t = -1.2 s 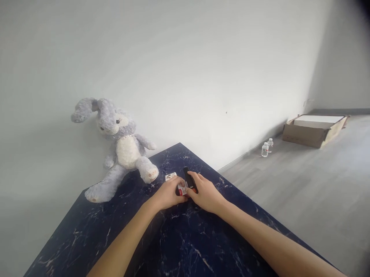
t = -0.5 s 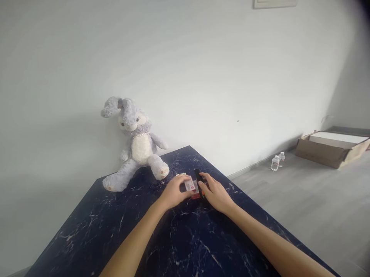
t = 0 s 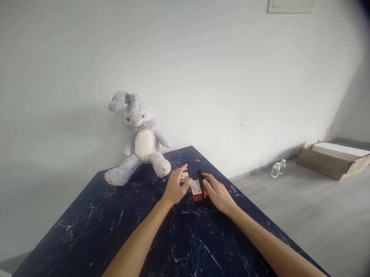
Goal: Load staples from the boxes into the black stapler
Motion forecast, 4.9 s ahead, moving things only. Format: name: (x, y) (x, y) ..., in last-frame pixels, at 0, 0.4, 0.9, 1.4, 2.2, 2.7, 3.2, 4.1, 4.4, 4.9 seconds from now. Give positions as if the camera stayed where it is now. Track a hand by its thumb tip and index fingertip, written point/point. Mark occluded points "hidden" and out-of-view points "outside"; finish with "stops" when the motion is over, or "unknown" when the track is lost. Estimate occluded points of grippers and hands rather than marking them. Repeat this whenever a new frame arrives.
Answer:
black stapler with orange button: (203, 185) (203, 183) (203, 183) (202, 184) (202, 183) (201, 184) (203, 185) (151, 204) (102, 222) (84, 237)
small white box with black picture: (184, 176) (190, 175) (193, 178) (192, 181) (188, 179) (187, 181) (185, 182) (134, 209) (80, 226) (62, 237)
red and white staple box: (196, 188) (196, 188) (196, 189) (196, 190) (195, 190) (195, 191) (197, 189) (149, 216) (96, 234) (77, 246)
red and white staple box: (198, 196) (198, 196) (198, 197) (198, 197) (199, 198) (199, 197) (199, 197) (145, 231) (81, 254) (46, 275)
red and white staple box: (198, 199) (198, 199) (199, 200) (199, 200) (199, 201) (193, 204) outside stops
left hand: (193, 183)/(188, 166) (190, 176)/(193, 174) (201, 202)/(193, 172) (202, 207)/(191, 173) (186, 191)/(183, 178) (197, 205)/(187, 180) (145, 189)/(151, 196) (145, 235)/(136, 203) (85, 255)/(79, 222) (67, 266)/(65, 229)
right hand: (206, 180)/(201, 175) (204, 181)/(201, 175) (203, 183)/(201, 175) (202, 182)/(199, 174) (205, 177)/(200, 178) (203, 177)/(201, 184) (225, 173)/(221, 178) (147, 207)/(147, 211) (91, 225)/(97, 224) (80, 242)/(87, 220)

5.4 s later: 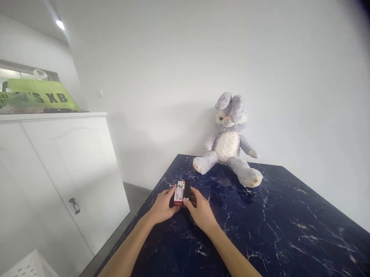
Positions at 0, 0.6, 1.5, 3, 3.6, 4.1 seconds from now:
black stapler with orange button: (187, 192) (187, 196) (188, 205) (205, 221) stops
red and white staple box: (179, 195) (178, 193) (174, 189) hidden (162, 196) (162, 196)
red and white staple box: (178, 202) (178, 199) (178, 199) (176, 188) (204, 202) (201, 207)
left hand: (179, 206)/(178, 186) (177, 195)/(177, 185) (177, 194)/(176, 190) (174, 185)/(176, 183) (196, 205)/(199, 194) (196, 203)/(197, 199)
right hand: (187, 199)/(189, 188) (193, 198)/(190, 192) (205, 209)/(201, 206) (217, 210)/(216, 205) (222, 205)/(220, 203) (221, 205)/(218, 204)

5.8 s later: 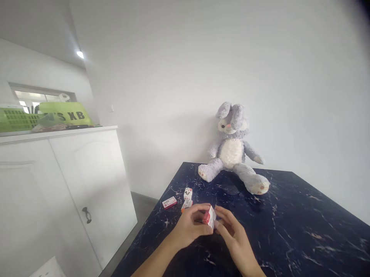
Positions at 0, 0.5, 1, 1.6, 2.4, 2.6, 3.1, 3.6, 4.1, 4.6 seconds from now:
black stapler with orange button: (211, 227) (211, 227) (211, 227) (197, 216) (200, 213) (206, 218) stops
small white box with black picture: (188, 194) (188, 194) (188, 194) (188, 194) (188, 194) (188, 194) (188, 194) (188, 194) (188, 194) (181, 199)
red and white staple box: (169, 202) (169, 202) (169, 202) (169, 202) (169, 202) (169, 202) (176, 214) (184, 227) (191, 230) (186, 238)
red and white staple box: (210, 218) (171, 195) (178, 205) (188, 203) (188, 203) (188, 203) (188, 203) (200, 209) hidden hidden
red and white staple box: (187, 205) (187, 205) (187, 205) (187, 205) (187, 205) (187, 205) (187, 205) (187, 205) (201, 208) (196, 214)
left hand: (215, 233)/(211, 211) (173, 196)/(172, 186) (175, 197)/(180, 193) (190, 223)/(196, 206) (198, 222)/(199, 205) (192, 206)/(194, 201) (179, 200)/(181, 196) (188, 206)/(189, 197) (198, 212)/(202, 203) (194, 215)/(196, 208)
right hand: (218, 219)/(215, 208) (223, 220)/(224, 212) (221, 222)/(216, 214) (216, 240)/(206, 212) (213, 237)/(210, 207) (218, 229)/(215, 208) (216, 230)/(211, 212) (215, 232)/(212, 213) (207, 241)/(210, 205) (214, 236)/(200, 208)

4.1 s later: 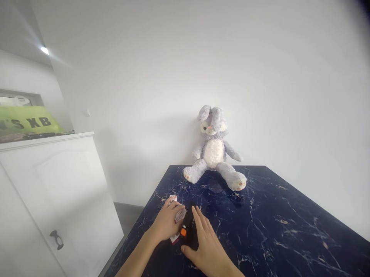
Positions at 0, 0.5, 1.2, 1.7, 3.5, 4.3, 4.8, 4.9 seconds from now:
black stapler with orange button: (189, 223) (188, 222) (186, 219) (185, 217) (234, 248) (223, 244) (222, 241) (216, 238)
small white box with black picture: (172, 199) (165, 206) hidden hidden hidden outside outside outside
red and white staple box: (175, 239) (169, 247) (168, 240) (167, 231) hidden outside stops
red and white staple box: (180, 215) (176, 223) (168, 219) (164, 211) hidden outside outside outside
left hand: (182, 218)/(186, 207) (178, 222)/(181, 213) (169, 214)/(171, 210) (165, 209)/(165, 207) (234, 265)/(238, 271) (205, 235)/(206, 229) (208, 248)/(209, 226) (205, 243)/(206, 223)
right hand: (191, 247)/(193, 208) (198, 240)/(183, 214) (192, 224)/(194, 196) (191, 226)/(193, 199) (241, 264)/(234, 253) (240, 250)/(243, 254) outside outside

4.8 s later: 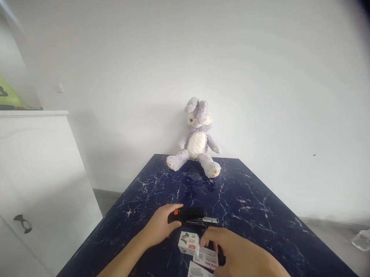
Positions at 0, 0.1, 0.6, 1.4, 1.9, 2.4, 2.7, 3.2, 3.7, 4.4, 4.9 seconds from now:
black stapler with orange button: (190, 216) (186, 214) (188, 211) (193, 208) stops
small white box with black picture: (188, 243) (186, 245) (182, 232) (191, 251) stops
red and white staple box: (206, 258) (204, 260) (199, 233) (194, 223) (188, 231) (189, 218) (188, 220) (187, 218) (187, 210) (194, 219) (199, 243)
left hand: (179, 223)/(182, 206) (177, 219)/(181, 204) (175, 213)/(181, 200) (188, 221)/(189, 218) (182, 215)/(185, 219) (185, 223)/(186, 206) (181, 229)/(185, 211) (181, 226)/(183, 208) (183, 219)/(180, 204) (190, 234)/(189, 217) (195, 247)/(196, 235)
right hand: (219, 265)/(208, 250) (220, 267)/(206, 253) (209, 236)/(204, 234) (204, 217)/(199, 215) (196, 233)/(192, 223) (203, 221)/(200, 226) (200, 226)/(195, 224) (200, 224)/(202, 229) (211, 209)/(203, 212) (204, 217)/(202, 229) (210, 211)/(207, 204)

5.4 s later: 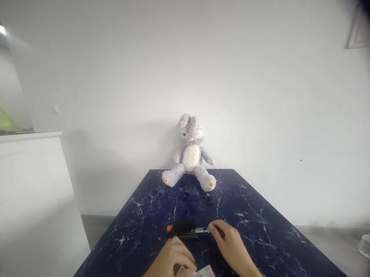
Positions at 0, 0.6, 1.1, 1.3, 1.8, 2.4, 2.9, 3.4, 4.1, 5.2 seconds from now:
black stapler with orange button: (182, 229) (182, 235) (183, 234) (183, 234) (183, 234) (184, 234) (183, 234) (189, 236) (202, 238) (202, 238)
small white box with black picture: (182, 271) (182, 271) (182, 271) (182, 271) (182, 271) (182, 271) (182, 271) (182, 271) (177, 260) (162, 229)
silver strip of staples: (209, 229) (210, 226) (215, 235) (215, 231) (213, 227) hidden hidden hidden hidden hidden
left hand: (196, 265)/(201, 270) (173, 245)/(175, 226) (171, 245)/(176, 225) (171, 245)/(176, 225) (172, 244)/(176, 224) (172, 244)/(177, 224) (172, 245)/(178, 225) (181, 251)/(185, 232) (178, 254)/(182, 235) outside/(203, 270)
right hand: (211, 224)/(209, 230) (210, 224)/(210, 224) (220, 232)/(218, 236) (220, 234)/(216, 231) (216, 225)/(212, 230) (208, 234)/(201, 239) (201, 240)/(205, 218) (204, 255)/(202, 219) outside (199, 263)/(201, 263)

